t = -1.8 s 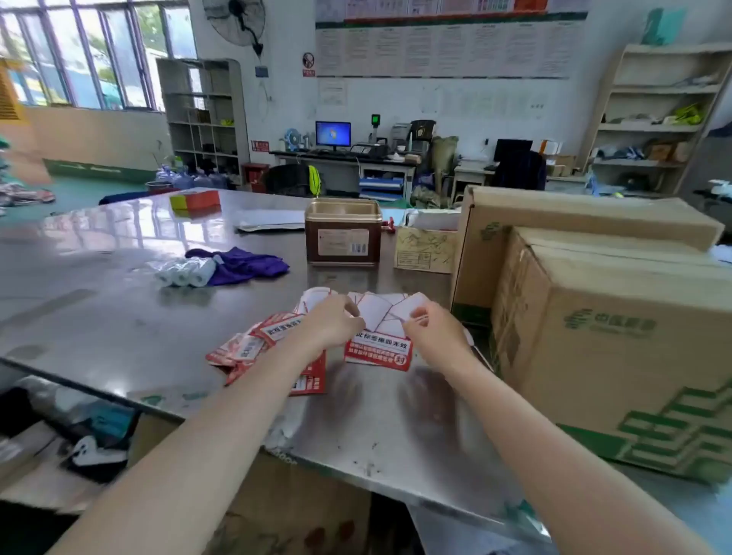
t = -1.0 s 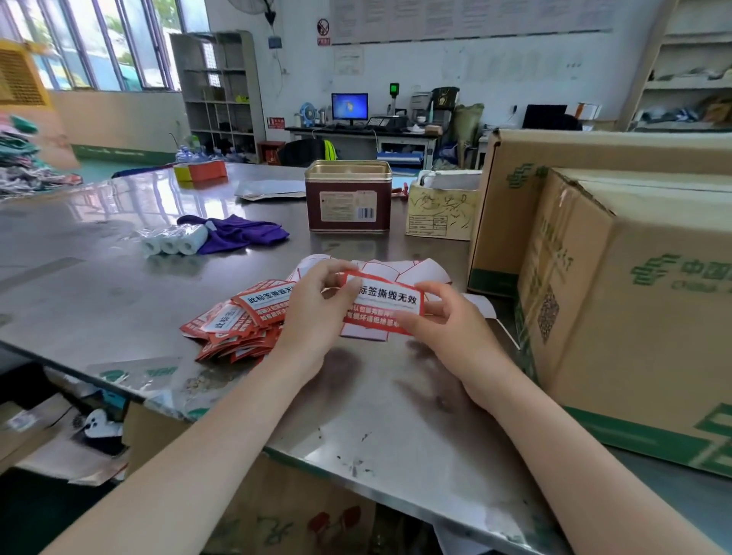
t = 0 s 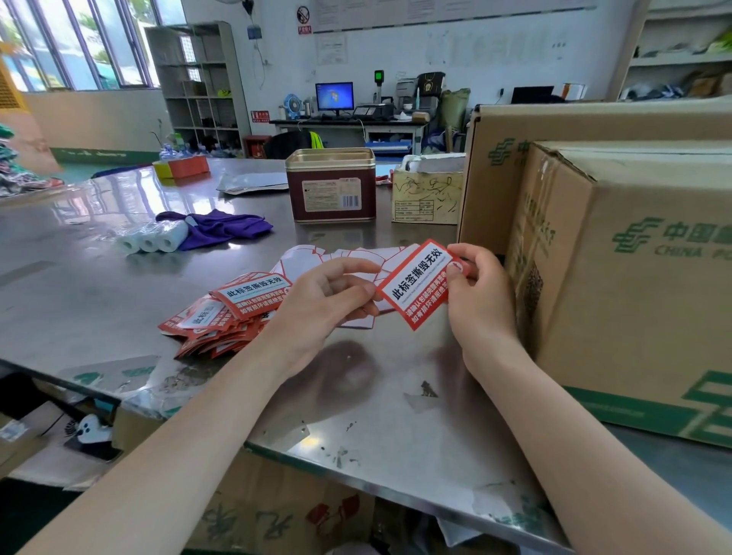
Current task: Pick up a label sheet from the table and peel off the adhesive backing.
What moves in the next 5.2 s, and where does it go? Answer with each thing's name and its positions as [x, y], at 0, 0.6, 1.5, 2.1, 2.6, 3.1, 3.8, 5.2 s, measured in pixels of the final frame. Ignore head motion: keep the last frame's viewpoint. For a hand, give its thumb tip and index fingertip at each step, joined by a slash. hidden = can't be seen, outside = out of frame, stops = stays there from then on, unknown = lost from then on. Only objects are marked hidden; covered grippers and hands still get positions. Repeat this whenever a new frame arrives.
red and white seal label: [421, 284] [397, 293] [397, 292] [398, 297] [393, 288] [393, 282] [404, 273] [403, 288]
white label backing paper: hidden hidden hidden hidden [363, 290] [361, 296] [357, 304] [372, 315]
left hand: [372, 287]/[383, 271] [370, 283]/[370, 252] [381, 289]/[377, 265] [374, 296]/[394, 290] [371, 285]/[364, 287] [347, 295]/[369, 296] [333, 293]/[352, 296] [381, 283]/[378, 284]
right hand: [454, 253]/[450, 239] [376, 290]/[374, 278] [380, 284]/[376, 283] [395, 274]/[387, 280] [406, 267]/[395, 276] [393, 254]/[384, 263] [440, 238]/[427, 245] [399, 250]/[400, 259]

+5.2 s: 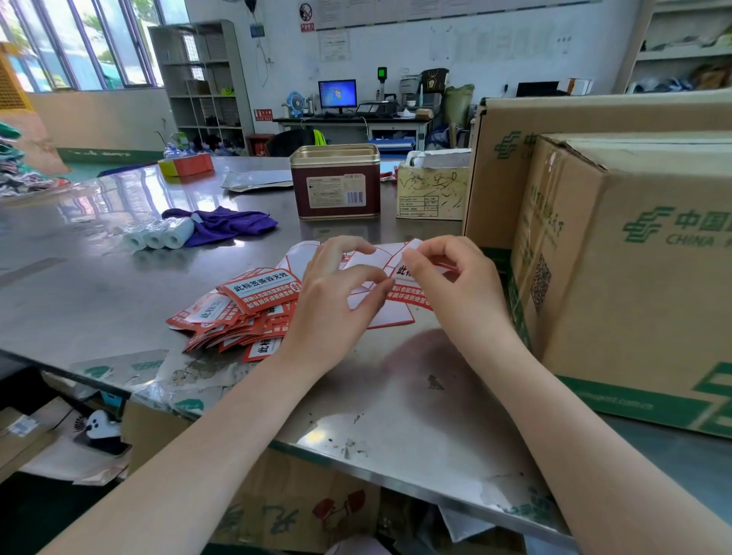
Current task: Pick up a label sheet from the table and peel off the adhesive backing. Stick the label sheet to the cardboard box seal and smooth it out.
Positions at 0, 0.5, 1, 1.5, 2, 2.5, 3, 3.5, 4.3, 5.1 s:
red and white seal label: [409, 281] [391, 263] [397, 262] [399, 267] [388, 265] [481, 122] [574, 141] [578, 154] [585, 160] [589, 158]
left hand: [388, 277]/[384, 278] [352, 257]/[353, 257] [353, 253]/[352, 251] [357, 254]/[354, 263] [353, 261]/[346, 277] [442, 121]/[435, 150] [532, 121]/[520, 153] [534, 133]/[529, 170] [552, 157]/[532, 192] [481, 219]/[512, 187]
right hand: [406, 244]/[407, 253] [447, 247]/[456, 238] [436, 249]/[443, 244] [441, 243]/[435, 251] [422, 223]/[425, 248] [578, 2]/[571, 41] [668, 68]/[668, 112] [658, 91]/[669, 136] [662, 100]/[665, 145] [678, 90]/[674, 140]

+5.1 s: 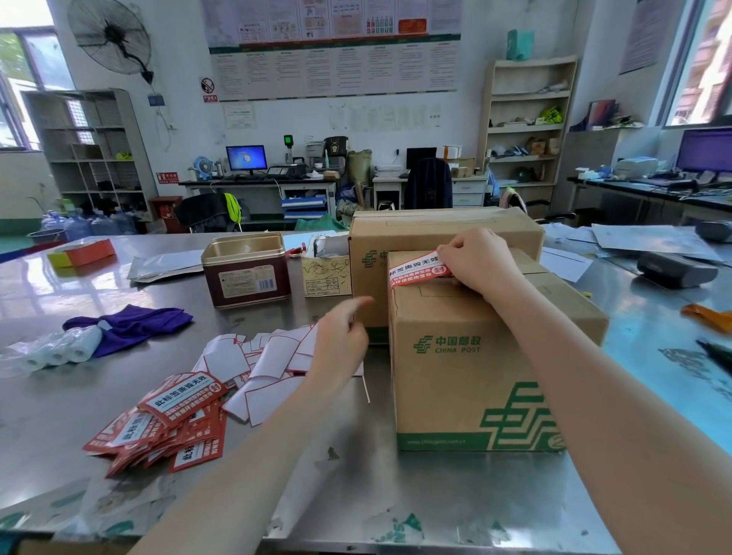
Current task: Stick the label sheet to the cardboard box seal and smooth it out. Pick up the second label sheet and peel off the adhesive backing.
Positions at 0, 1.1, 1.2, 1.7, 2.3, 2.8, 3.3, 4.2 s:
red and white seal label: hidden hidden hidden hidden hidden hidden [222, 383] [257, 390]
red and white seal label: [182, 396] [182, 396] [182, 396] [182, 396] [180, 395] [178, 394] [218, 380] [247, 381]
left hand: [353, 321]/[371, 294] [442, 269]/[452, 276] [421, 273]/[438, 280] [382, 310]/[408, 298] [231, 369]/[240, 351] [184, 409]/[165, 397] [197, 365]/[197, 354] [240, 380]/[251, 343]
right hand: [444, 244]/[453, 266] [481, 232]/[471, 249] [466, 232]/[449, 241] [432, 265]/[414, 263] [268, 347]/[253, 351] [264, 391]/[251, 399] [286, 376]/[279, 371] [240, 394]/[253, 364]

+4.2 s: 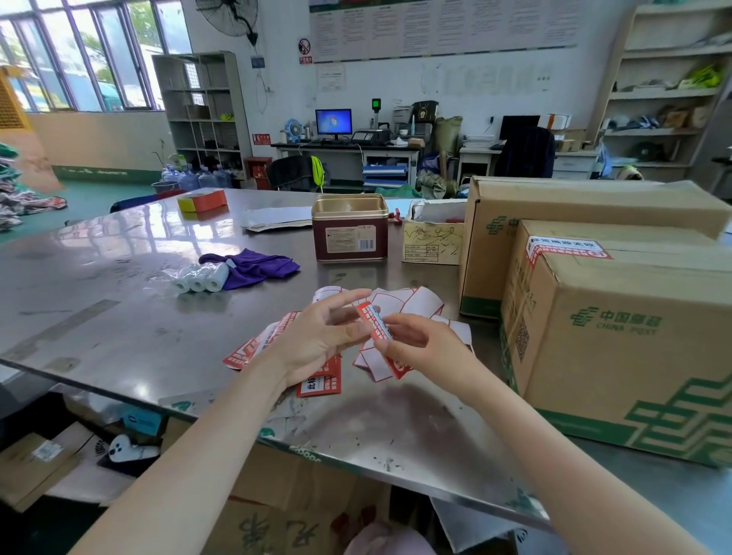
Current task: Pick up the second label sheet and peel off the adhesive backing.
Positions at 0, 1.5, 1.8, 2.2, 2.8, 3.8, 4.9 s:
red and white seal label: [383, 340] [385, 346] [384, 347] [384, 349] [407, 343] [419, 329] [436, 314]
red and white seal label: [376, 330] [381, 341] [379, 342] [379, 344] [361, 356] [306, 334] [306, 334]
left hand: [372, 327]/[376, 295] [377, 328]/[379, 298] [377, 330]/[379, 300] [377, 331]/[379, 302] [342, 328]/[359, 325] [410, 309]/[404, 304] [408, 325]/[421, 328]
right hand: [371, 340]/[377, 315] [377, 347]/[377, 324] [375, 348]/[375, 327] [375, 348]/[373, 330] [395, 328]/[386, 330] [418, 346]/[418, 307] [426, 332]/[431, 300]

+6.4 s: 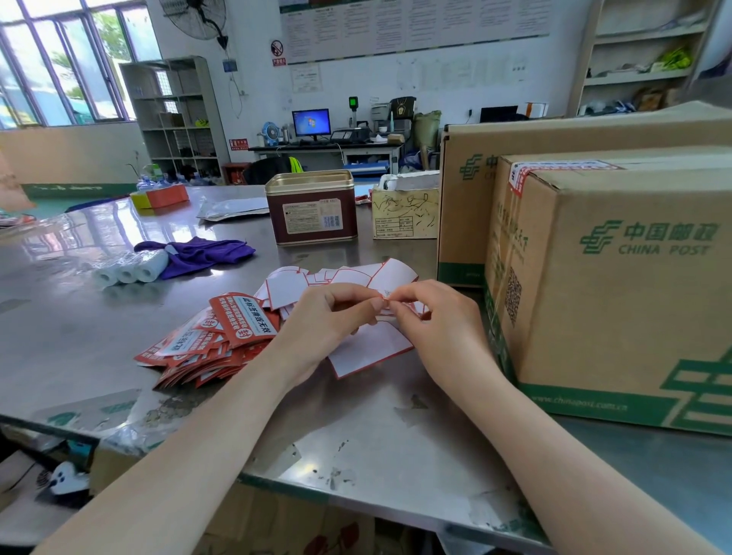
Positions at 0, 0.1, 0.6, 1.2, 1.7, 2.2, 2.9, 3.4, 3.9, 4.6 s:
red and white seal label: [392, 309] [390, 305] [394, 298] [393, 300] [393, 303] [413, 271] [405, 264] [386, 286] [390, 287] [388, 277]
white label backing paper: hidden hidden [375, 294] [362, 305] [357, 315] [354, 300] [360, 311] stops
left hand: [379, 298]/[390, 299] [381, 299]/[391, 298] [368, 299]/[384, 298] [357, 293]/[357, 287] [344, 301]/[365, 302] [329, 294]/[339, 283] [365, 288]/[349, 238] [366, 290]/[360, 259] [368, 277]/[361, 275] [331, 253]/[356, 265]
right hand: [393, 296]/[385, 295] [386, 296]/[382, 298] [412, 282]/[404, 290] [410, 277]/[398, 286] [426, 262]/[410, 275] [446, 248]/[429, 235] [418, 262]/[406, 247] [397, 291]/[385, 300] [391, 297]/[380, 309] [428, 261]/[415, 280]

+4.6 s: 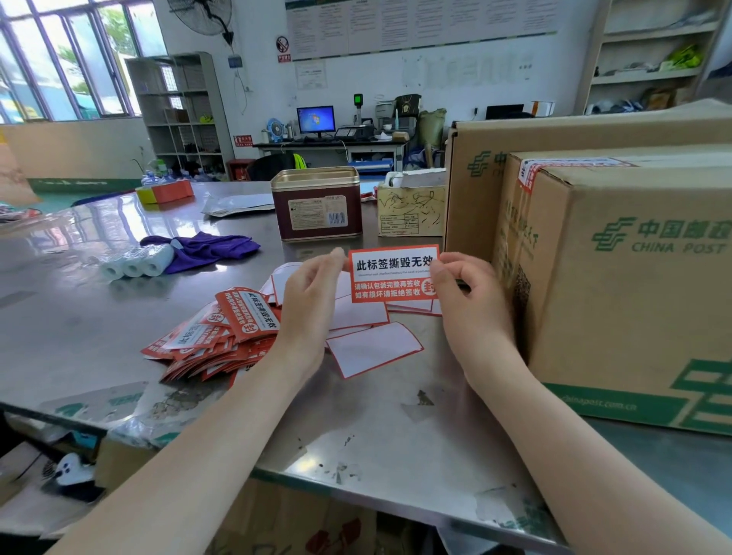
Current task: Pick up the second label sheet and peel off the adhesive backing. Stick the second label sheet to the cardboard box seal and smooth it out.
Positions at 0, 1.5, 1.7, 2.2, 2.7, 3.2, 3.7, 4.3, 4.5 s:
red and white seal label: [395, 274] [434, 119] [522, 86] [703, 86] [685, 139] [682, 146] [682, 152] [692, 148] [708, 133]
left hand: [338, 248]/[362, 261] [387, 119]/[391, 152] [459, 78]/[453, 125] [571, 75]/[564, 108] [581, 144]/[590, 145] [586, 146]/[594, 147] [588, 139]/[614, 149] [621, 146]/[635, 155] [631, 140]/[641, 151]
right hand: [435, 258]/[422, 277] [481, 29]/[488, 91] outside/[596, 71] outside outside outside outside outside outside

